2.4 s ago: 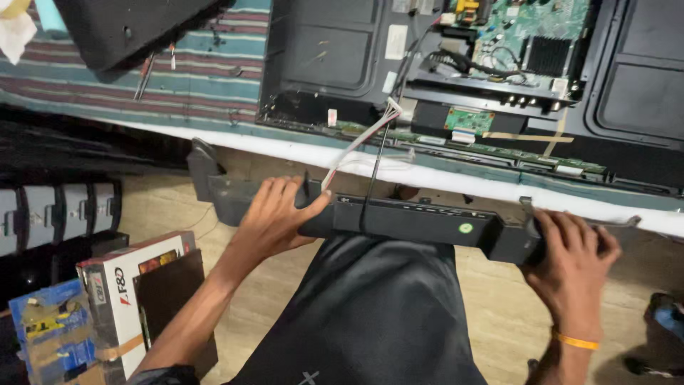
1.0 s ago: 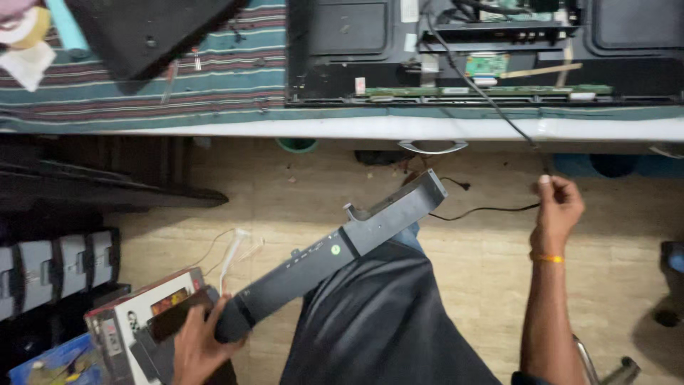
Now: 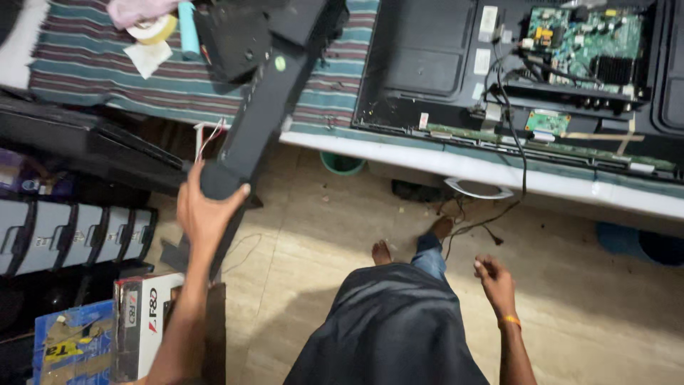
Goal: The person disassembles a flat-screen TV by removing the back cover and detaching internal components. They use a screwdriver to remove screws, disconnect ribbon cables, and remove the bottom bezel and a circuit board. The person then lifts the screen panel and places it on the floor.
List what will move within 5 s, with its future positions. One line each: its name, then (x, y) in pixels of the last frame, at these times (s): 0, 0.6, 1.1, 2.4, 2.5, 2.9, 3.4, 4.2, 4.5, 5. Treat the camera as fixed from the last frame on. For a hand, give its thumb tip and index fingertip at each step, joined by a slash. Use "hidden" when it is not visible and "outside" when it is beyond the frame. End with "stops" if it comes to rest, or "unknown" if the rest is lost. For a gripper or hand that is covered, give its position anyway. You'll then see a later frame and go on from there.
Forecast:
long black plastic bottom bezel with speaker grille: (263, 105) (250, 19) (265, 54) stops
left hand: (246, 189)/(199, 161) (240, 49)/(203, 34) (417, 139)/(407, 124) (403, 134)/(402, 130) (400, 135)/(400, 131) (408, 130)/(405, 128) (476, 142)/(476, 136) (493, 177)/(491, 170) (466, 176)/(464, 172) (506, 176)/(506, 163)
right hand: (472, 256)/(474, 251) (493, 284)/(497, 280) (452, 245)/(454, 236) (535, 224)/(536, 215) (561, 208)/(561, 201) (587, 167)/(600, 163) (602, 147)/(614, 143) (612, 157)/(592, 165) (646, 142)/(633, 142) (525, 161)/(527, 155)

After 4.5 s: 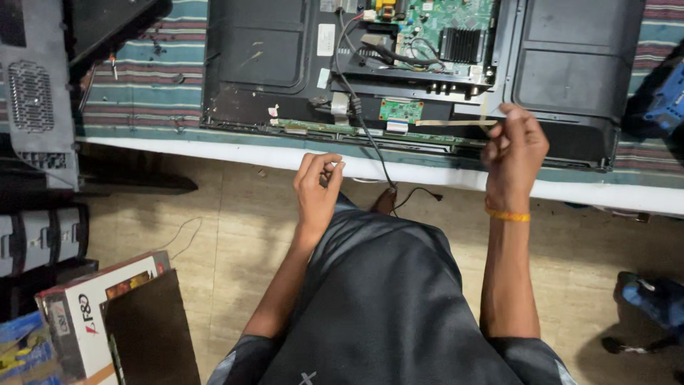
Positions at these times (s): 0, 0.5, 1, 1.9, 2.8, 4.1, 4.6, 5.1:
left hand: (342, 163)/(338, 159) (388, 157)/(386, 143) (390, 141)/(389, 132) (392, 125)/(387, 121) (377, 134)/(379, 113) (392, 119)/(388, 114) stops
right hand: (514, 113)/(502, 114) (404, 140)/(405, 133) (405, 138)/(408, 134) (407, 122)/(414, 125) (407, 128)/(405, 115) (399, 105)/(398, 110) (413, 105)/(414, 90) (442, 107)/(442, 97)

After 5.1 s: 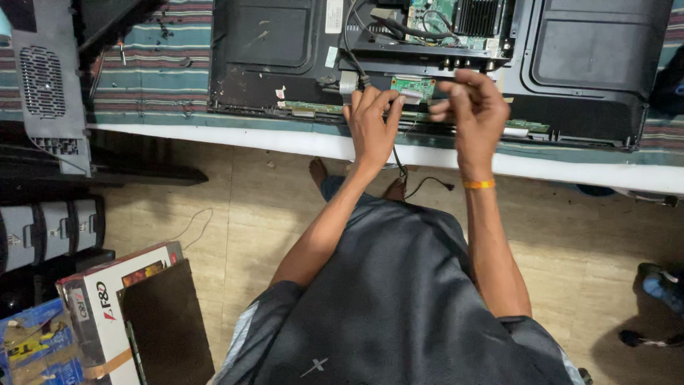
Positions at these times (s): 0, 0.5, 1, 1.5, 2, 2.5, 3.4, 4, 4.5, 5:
left hand: (403, 99)/(399, 98) (309, 122)/(303, 112) (304, 128)/(293, 101) (309, 126)/(298, 101) (309, 126)/(301, 103) (310, 127)/(301, 105) (314, 128)/(305, 99) (349, 131)/(344, 103) (352, 129)/(348, 105) (361, 134)/(357, 108)
right hand: (456, 86)/(455, 75) (566, 149)/(564, 145) (524, 139)/(541, 117) (527, 144)/(539, 137) (527, 141)/(545, 140) (531, 141)/(546, 143) (528, 137)/(541, 134) (369, 145)/(359, 110) (365, 122)/(367, 107) (382, 139)/(386, 120)

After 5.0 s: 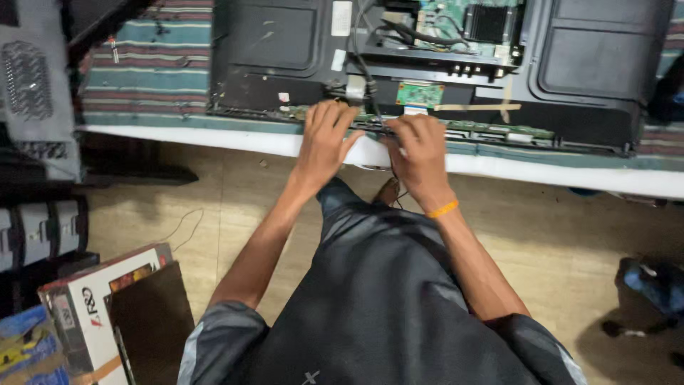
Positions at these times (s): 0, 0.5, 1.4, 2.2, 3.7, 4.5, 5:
long narrow green circuit board: (417, 123) (412, 124) (411, 128) (405, 130) (402, 131) (395, 138) (395, 141)
left hand: (364, 137)/(361, 111) (448, 145)/(457, 114) (449, 140)/(457, 124) (442, 138)/(454, 130) (450, 142)/(451, 134) (451, 146)/(448, 140) (443, 166)/(440, 154)
right hand: (385, 142)/(390, 123) (462, 145)/(476, 120) (460, 143)/(475, 126) (459, 142)/(473, 134) (513, 146)/(532, 137) (525, 148)/(530, 142) (503, 136)/(529, 137)

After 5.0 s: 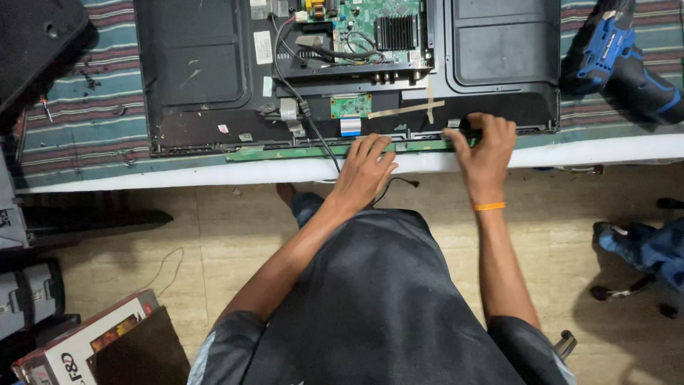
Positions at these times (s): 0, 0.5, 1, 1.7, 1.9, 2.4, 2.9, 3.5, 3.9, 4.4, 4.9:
left hand: (395, 168)/(390, 157) (394, 170)/(387, 161) (396, 168)/(388, 160) (394, 173)/(385, 167) (393, 174)/(384, 169) (394, 167)/(386, 162) (393, 169)/(384, 165) (435, 156)/(431, 144) (449, 124)/(444, 122) (444, 130)/(445, 124) (446, 139)/(448, 131)
right hand: (444, 131)/(467, 127) (449, 126)/(462, 132) (449, 132)/(467, 115) (453, 132)/(457, 125) (454, 132)/(457, 127) (444, 130)/(465, 139) (452, 131)/(461, 141) (467, 126)/(467, 131) (490, 122)/(488, 125) (478, 122)/(479, 128) (469, 125)/(473, 130)

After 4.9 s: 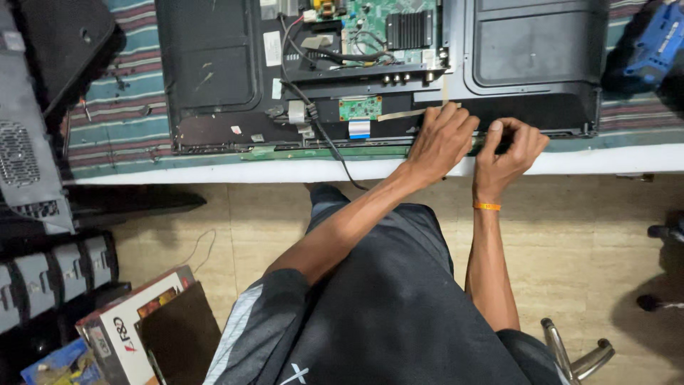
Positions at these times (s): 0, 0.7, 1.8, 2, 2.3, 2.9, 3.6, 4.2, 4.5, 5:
left hand: (470, 138)/(472, 129) (453, 135)/(462, 124) (461, 137)/(463, 132) (459, 145)/(460, 139) (456, 142)/(452, 132) (342, 176)/(341, 159) (274, 132)/(259, 136) (266, 132)/(263, 133) (259, 129)/(254, 131) (262, 125)/(255, 132)
right hand: (497, 122)/(501, 128) (502, 123)/(499, 124) (496, 121)/(494, 124) (490, 122)/(492, 119) (478, 133)/(481, 119) (347, 179)/(339, 164) (340, 179)/(334, 170) (332, 186)/(325, 178) (332, 187)/(325, 177) (338, 186)/(332, 177)

